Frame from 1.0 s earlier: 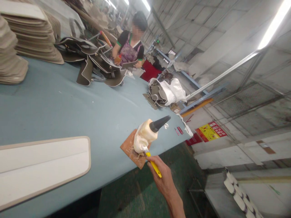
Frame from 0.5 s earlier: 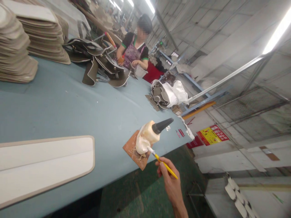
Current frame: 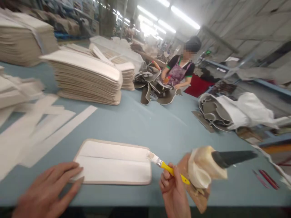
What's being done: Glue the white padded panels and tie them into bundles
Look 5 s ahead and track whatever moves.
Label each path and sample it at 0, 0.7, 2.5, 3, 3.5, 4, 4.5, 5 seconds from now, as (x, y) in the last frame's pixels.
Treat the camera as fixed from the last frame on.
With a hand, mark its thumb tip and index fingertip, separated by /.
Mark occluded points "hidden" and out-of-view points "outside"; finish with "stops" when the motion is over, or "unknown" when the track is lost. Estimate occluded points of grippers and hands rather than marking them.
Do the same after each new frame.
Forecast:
yellow-handled glue brush: (167, 168) (110, 157) (164, 164) (169, 166) (147, 163) (117, 159) (91, 153) (116, 164)
right hand: (175, 166)/(169, 166) (112, 148)/(113, 156) (164, 157)/(163, 163) (166, 159)/(166, 169) (142, 157)/(143, 165) (110, 152)/(114, 164) (85, 146)/(89, 155) (111, 153)/(114, 165)

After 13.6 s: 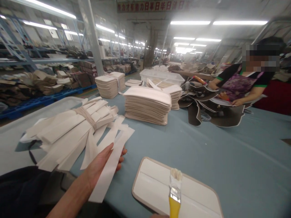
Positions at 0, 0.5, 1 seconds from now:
thin white fabric strip: (110, 165) (113, 167) (112, 172)

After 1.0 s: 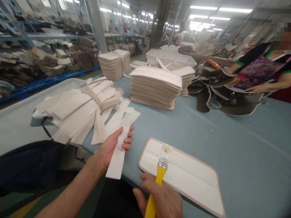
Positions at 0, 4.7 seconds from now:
thin white fabric strip: (120, 147) (157, 174)
left hand: (125, 129)/(133, 128) (160, 169)/(154, 175)

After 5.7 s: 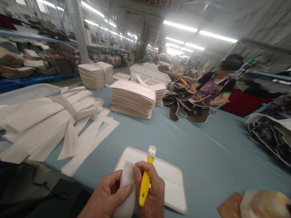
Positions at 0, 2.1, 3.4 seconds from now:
yellow-handled glue brush: (146, 176) (187, 192) (177, 200)
thin white fabric strip: (126, 193) (141, 202) (141, 206)
thin white fabric strip: hidden (94, 152) (103, 155)
left hand: (135, 184)/(132, 188) (114, 121)/(111, 119) (150, 197)/(142, 202)
right hand: (135, 169)/(133, 172) (167, 184)/(161, 181) (161, 190)/(163, 197)

